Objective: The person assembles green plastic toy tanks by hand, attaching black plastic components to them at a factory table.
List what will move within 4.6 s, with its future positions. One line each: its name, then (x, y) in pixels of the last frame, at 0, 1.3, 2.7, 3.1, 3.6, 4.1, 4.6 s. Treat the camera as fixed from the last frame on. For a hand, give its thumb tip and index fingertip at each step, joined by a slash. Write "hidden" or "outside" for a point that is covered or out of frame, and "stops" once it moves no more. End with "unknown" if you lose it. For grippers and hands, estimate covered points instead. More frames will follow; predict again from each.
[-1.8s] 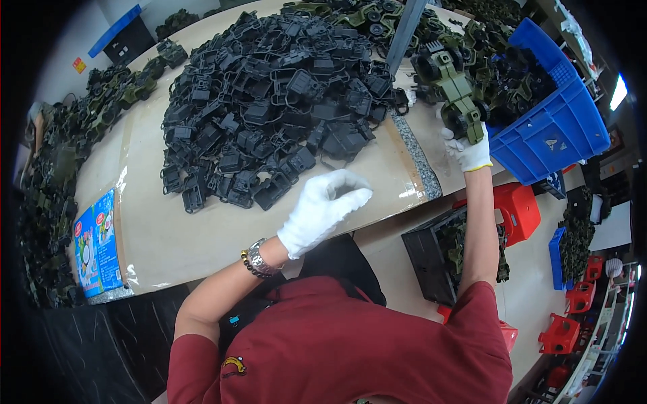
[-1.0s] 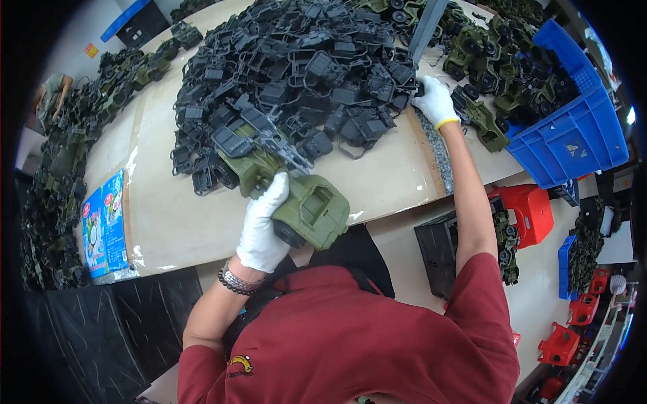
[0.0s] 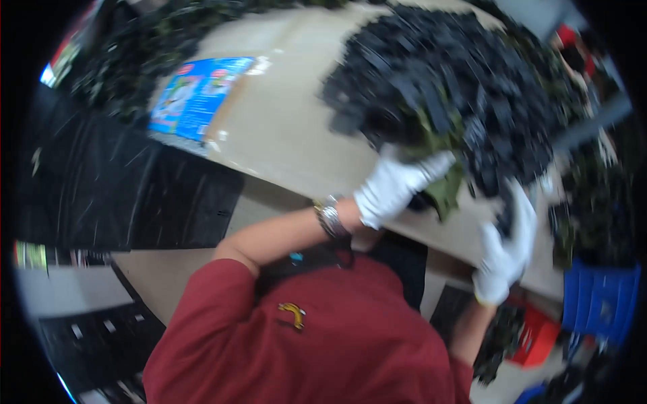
green toy vehicle: (427, 154) (407, 123) hidden hidden hidden hidden hidden
green toy vehicle: (562, 234) (562, 234) (562, 234) (569, 227) (578, 248) (408, 151) (401, 165)
black plastic seat part: hidden hidden hidden hidden hidden (548, 170) (523, 234)
left hand: (427, 178)/(451, 161) (418, 100)/(448, 112) (143, 32)/(167, 25) (345, 129)/(349, 124) (438, 230)/(441, 214) (422, 167)/(439, 150) (411, 185)/(422, 168)
right hand: (483, 219)/(511, 185) (393, 237)/(469, 126) (540, 136)/(546, 117) (557, 230)/(583, 213) (569, 273)/(584, 249) (538, 172)/(559, 165) (524, 243)/(529, 249)

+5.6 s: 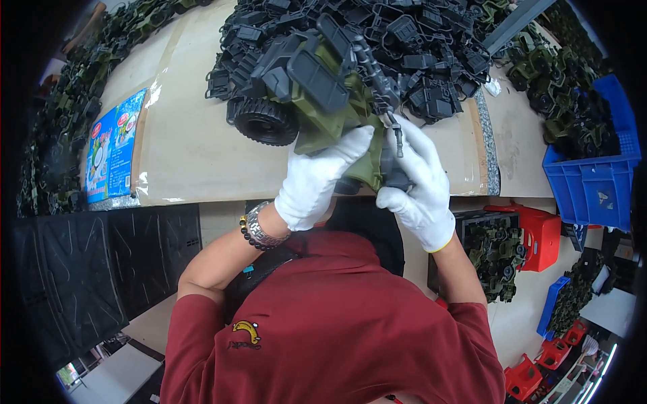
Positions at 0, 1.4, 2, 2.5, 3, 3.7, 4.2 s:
green toy vehicle: hidden (523, 71) (535, 107) (521, 124) (394, 96) (306, 123) (351, 111)
black plastic seat part: hidden hidden hidden hidden hidden (501, 98) (477, 152)
left hand: (346, 153)/(353, 131) (156, 92)/(168, 87) (417, 178)/(417, 173) (444, 184)/(440, 182) (402, 100)/(422, 101) (296, 128)/(325, 107) (313, 95)/(357, 100)
right hand: (373, 205)/(387, 132) (527, 51)/(552, 43) (537, 123)/(551, 132) (509, 147)/(527, 140) (414, 184)/(434, 132) (506, 96)/(517, 95) (470, 168)/(478, 127)

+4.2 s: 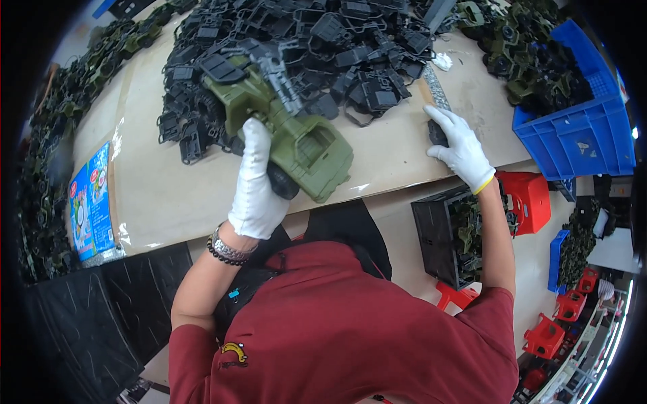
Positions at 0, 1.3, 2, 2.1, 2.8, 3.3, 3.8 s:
green toy vehicle: (278, 129) (243, 120) (195, 103) (165, 99) (37, 185) hidden hidden
green toy vehicle: hidden hidden hidden hidden outside (221, 122) (242, 151)
black plastic seat part: (438, 131) (329, 171) (217, 132) (193, 93) hidden hidden hidden
left hand: (241, 121)/(294, 111) (304, 158)/(309, 131) (213, 129)/(221, 99) (137, 106)/(171, 85) (221, 91)/(232, 80) (203, 110)/(243, 91) (240, 145)/(266, 125)
right hand: (434, 149)/(433, 106) (306, 233)/(324, 104) (215, 225)/(194, 91) (262, 13)/outside outside (426, 56)/(442, 38) (443, 22)/(443, 17)

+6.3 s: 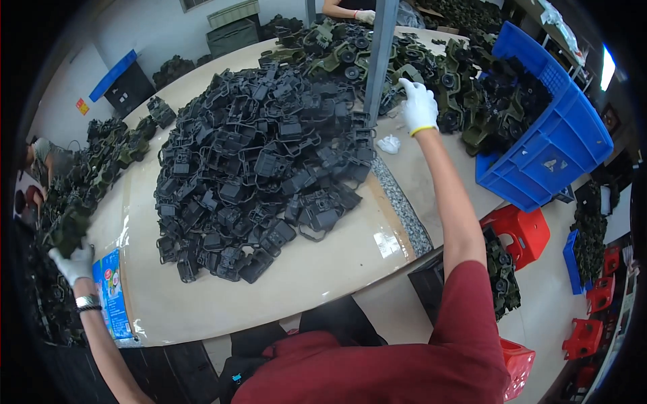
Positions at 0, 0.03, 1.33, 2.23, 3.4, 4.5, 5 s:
green toy vehicle: (406, 77) (401, 77) (235, 275) (264, 244) (253, 243) (90, 224) hidden
black plastic seat part: hidden hidden (387, 140) (311, 277) (303, 286) hidden hidden
left hand: (64, 243)/(77, 234) (53, 253)/(65, 244) (232, 275)/(238, 256) (267, 257)/(266, 239) (261, 272)/(260, 254) (71, 241)/(82, 235) (156, 244)/(151, 233)
right hand: (401, 101)/(399, 90) (399, 98)/(397, 88) (383, 146)/(389, 138) (302, 304)/(296, 252) (297, 317)/(289, 266) (390, 49)/(390, 51) (374, 52)/(366, 58)

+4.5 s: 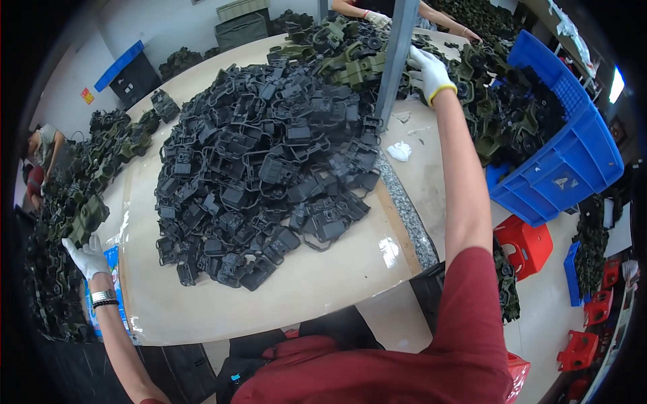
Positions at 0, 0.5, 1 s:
green toy vehicle: (364, 70) (367, 70) (429, 61)
left hand: (67, 237)/(79, 230) (154, 248)/(148, 234) (229, 284)/(231, 269)
right hand: (412, 49)/(411, 51) (394, 50)/(384, 56) (448, 56)/(441, 57)

